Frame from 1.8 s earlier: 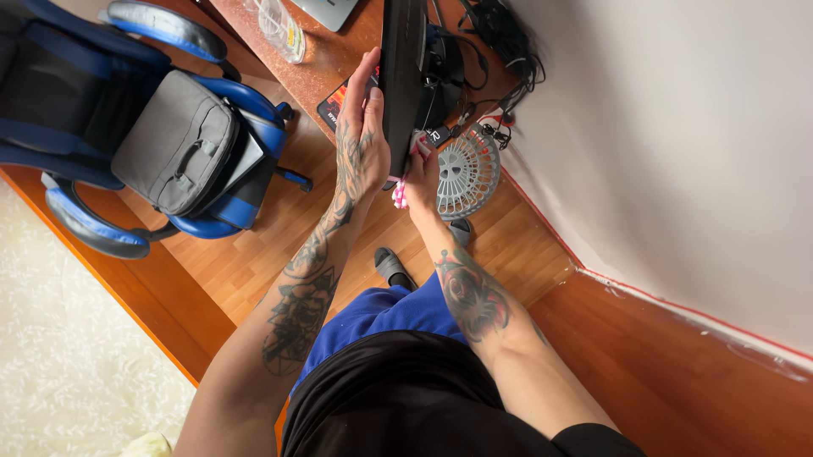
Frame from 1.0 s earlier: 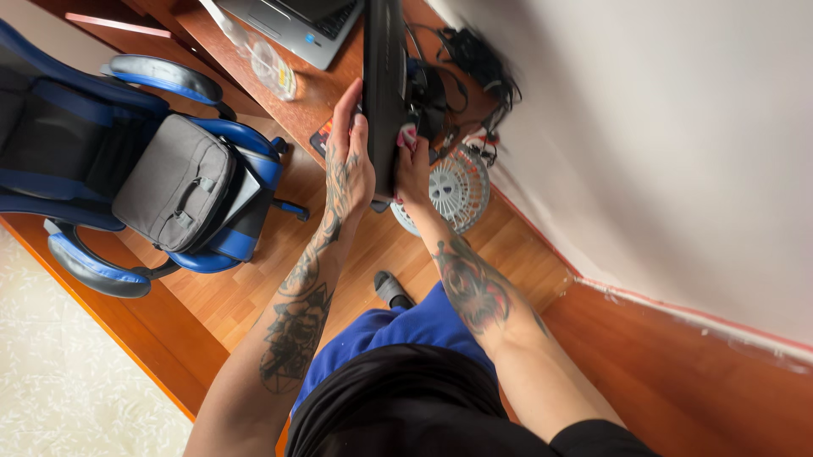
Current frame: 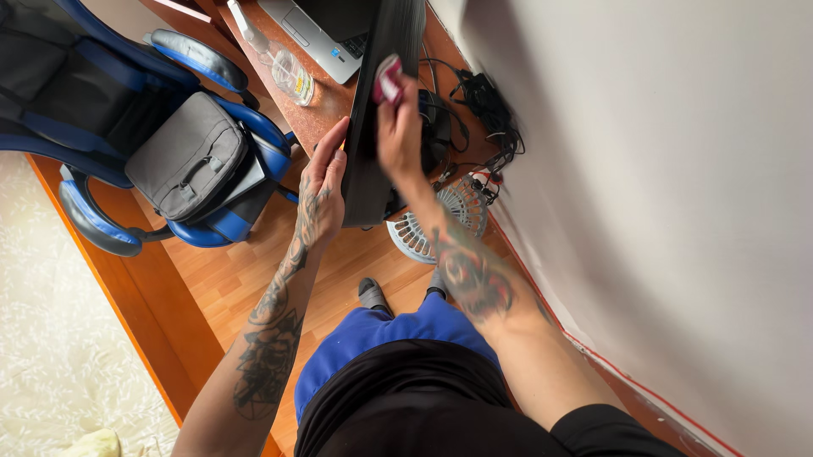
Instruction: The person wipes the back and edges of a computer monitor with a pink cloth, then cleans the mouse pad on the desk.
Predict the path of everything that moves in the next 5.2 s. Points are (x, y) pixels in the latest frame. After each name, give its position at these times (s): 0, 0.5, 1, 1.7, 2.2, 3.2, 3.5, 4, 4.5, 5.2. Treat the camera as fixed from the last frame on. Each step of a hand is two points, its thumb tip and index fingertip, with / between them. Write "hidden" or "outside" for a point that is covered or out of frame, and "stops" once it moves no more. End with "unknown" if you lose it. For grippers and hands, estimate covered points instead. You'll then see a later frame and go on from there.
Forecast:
pink and white striped cloth: (389, 80) (384, 96) (365, 182) (385, 140) (405, 93) (401, 166) (397, 185) (396, 209) (402, 199) (432, 148)
black Samsung monitor: (381, 102) (375, 90) (380, 81) (383, 85) (390, 96) (397, 100) (395, 108) (393, 118) (388, 131) (359, 83)
left hand: (341, 152)/(346, 121) (340, 149)/(345, 118) (337, 146)/(342, 117) (341, 141)/(345, 109) (347, 141)/(351, 109) (351, 139)/(353, 110) (349, 138)/(352, 109) (353, 142)/(355, 114) (353, 151)/(352, 122) (381, 181)/(378, 157)
right hand: (386, 94)/(388, 78) (389, 117)/(389, 88) (362, 204)/(356, 194) (389, 147)/(374, 147) (414, 89)/(399, 98) (409, 162)/(392, 165) (406, 183)/(394, 198) (398, 201)/(389, 205) (412, 182)/(399, 185) (442, 130)/(431, 122)

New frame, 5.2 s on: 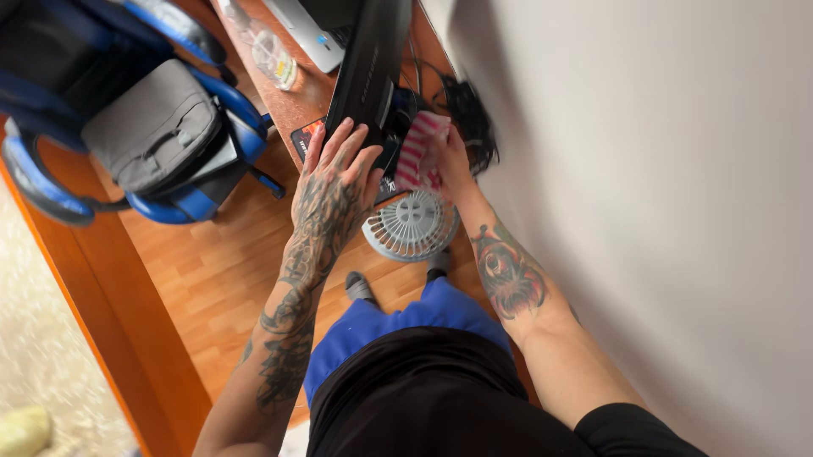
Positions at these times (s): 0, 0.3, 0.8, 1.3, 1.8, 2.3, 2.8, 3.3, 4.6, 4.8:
pink and white striped cloth: (420, 150) (414, 125) (418, 130) (419, 131) (459, 172) (451, 203) (454, 213) (442, 224) (441, 189) (426, 189)
black Samsung monitor: (371, 76) (392, 77) (399, 85) (401, 77) (404, 216) stops
left hand: (377, 175)/(377, 151) (390, 173)/(390, 157) (393, 184)/(397, 176) (398, 179)/(401, 173) (429, 194)/(438, 182) (442, 201)/(437, 193) (444, 208)/(441, 206) (443, 229)/(438, 206) (446, 200)/(450, 190) (429, 207)/(435, 190)
right hand: (432, 134)/(421, 125) (421, 135)/(414, 118) (430, 143)/(413, 131) (429, 140)/(411, 130) (464, 161)/(463, 149) (460, 188)/(447, 186) (460, 206)/(454, 198) (453, 231)/(449, 207) (463, 185)/(458, 160) (465, 184)/(457, 162)

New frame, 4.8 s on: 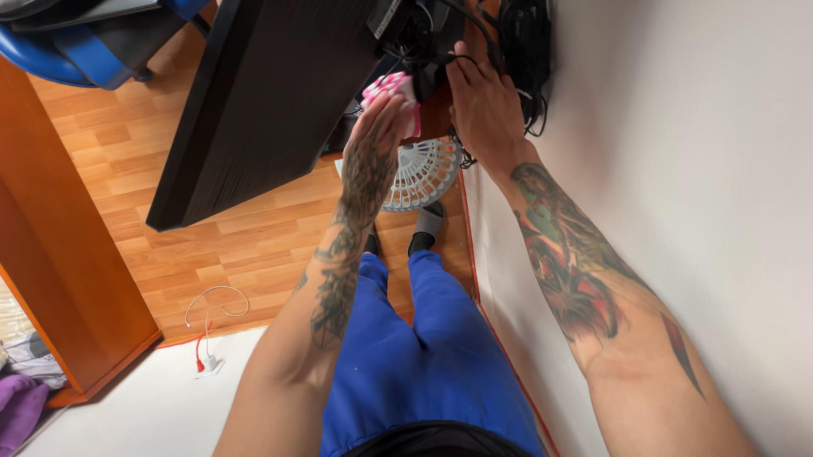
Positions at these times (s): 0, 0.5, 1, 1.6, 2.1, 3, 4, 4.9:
pink and white striped cloth: (391, 99) (409, 94) (405, 85) (396, 72) (436, 54) (419, 70) (441, 64) (438, 5)
left hand: (390, 130)/(405, 103) (411, 128)/(425, 95) (394, 107)/(396, 67) (384, 89)/(385, 59) (450, 111)/(456, 72) (425, 116)/(436, 81) (408, 111)/(409, 83) (390, 94)/(396, 66)
right hand: (456, 109)/(453, 65) (463, 98)/(458, 63) (466, 100)/(455, 65) (464, 101)/(454, 61) (452, 115)/(457, 59) (446, 129)/(456, 74) (481, 81)/(454, 73) (456, 27)/outside

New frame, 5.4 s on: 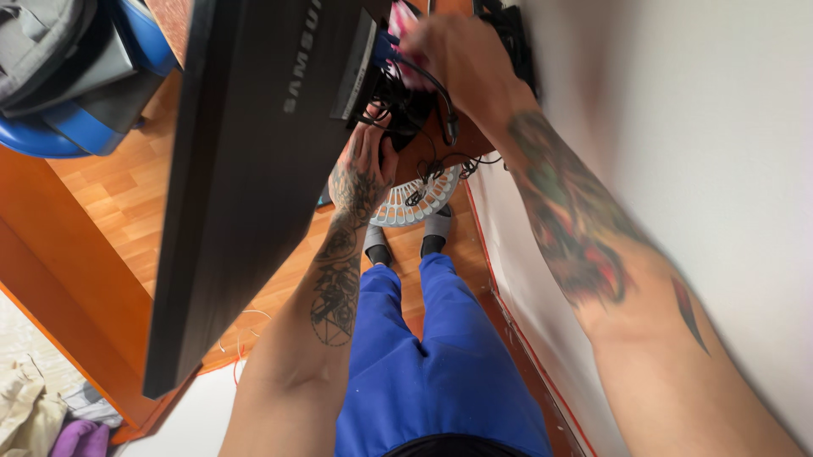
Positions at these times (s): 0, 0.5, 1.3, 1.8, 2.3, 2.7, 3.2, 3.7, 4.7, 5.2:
pink and white striped cloth: (406, 44) (394, 51) (406, 46) (396, 39) (414, 53) (394, 38) (385, 51) (406, 34) (448, 145) (385, 164)
left hand: (385, 143)/(384, 116) (384, 140)/(384, 113) (385, 139)/(385, 115) (382, 140)/(383, 112) (382, 137)/(381, 115) (382, 137)/(382, 112) (382, 136)/(380, 109) (383, 135)/(382, 109) (380, 151)/(381, 144) (375, 181)/(366, 154)
right hand: (419, 56)/(415, 52) (397, 36)/(405, 34) (410, 39)/(415, 44) (392, 25)/(402, 16) (428, 57)/(422, 51) (392, 14)/(398, 11) (388, 22)/(391, 24) (423, 39)/(413, 42) (467, 168)/(458, 135) (428, 174)/(409, 139)

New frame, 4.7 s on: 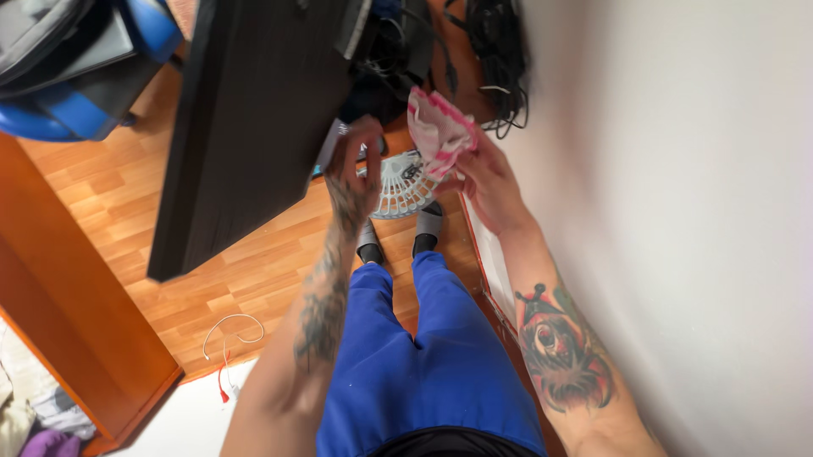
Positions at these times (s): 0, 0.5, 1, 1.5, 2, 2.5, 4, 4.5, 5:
pink and white striped cloth: (440, 129) (377, 150) (393, 109) (423, 64) (415, 42) (364, 111) (272, 229) outside outside
black Samsung monitor: (260, 114) (260, 114) (260, 114) (260, 114) (260, 114) (260, 114) (260, 114) (260, 114) outside
left hand: (373, 136)/(374, 129) (367, 168)/(359, 140) (404, 141)/(412, 113) (432, 118)/(436, 80) (446, 85)/(442, 41) (361, 132)/(344, 104) (268, 216)/(269, 200) outside/(3, 43) (84, 51)/outside
right hand: (458, 153)/(450, 120) (419, 160)/(401, 123) (435, 143)/(428, 113) (447, 147)/(446, 104) (450, 150)/(456, 92) (444, 160)/(450, 101) (419, 147)/(412, 107) (429, 99)/(431, 85) (442, 35)/(430, 54)

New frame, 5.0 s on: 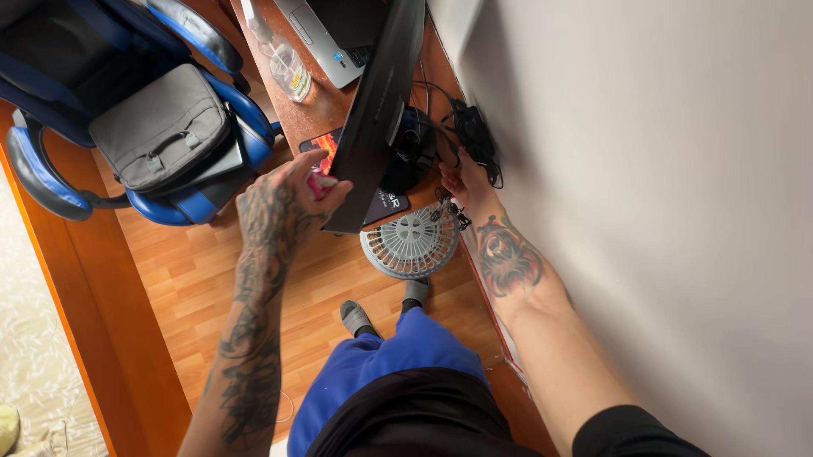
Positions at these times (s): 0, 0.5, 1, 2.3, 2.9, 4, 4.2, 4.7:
pink and white striped cloth: (320, 184) (311, 179) (349, 165) (323, 176) (337, 184) (371, 100) (371, 108) (376, 136)
black Samsung monitor: (379, 112) (370, 107) (387, 106) (424, 134) (424, 134) (400, 162) stops
left hand: (350, 188)/(322, 156) (339, 175)/(320, 167) (368, 161)/(351, 149) (319, 156)/(327, 161) (327, 160)/(336, 178) (373, 121)/(387, 111) (378, 131)/(393, 124) (362, 144)/(376, 145)
right hand: (463, 149)/(455, 159) (464, 153)/(461, 153) (462, 146)/(458, 140) (417, 66)/(442, 32) (423, 69)/(446, 33) (377, 71)/(390, 67) (385, 71)/(396, 90) (383, 72)/(391, 78)

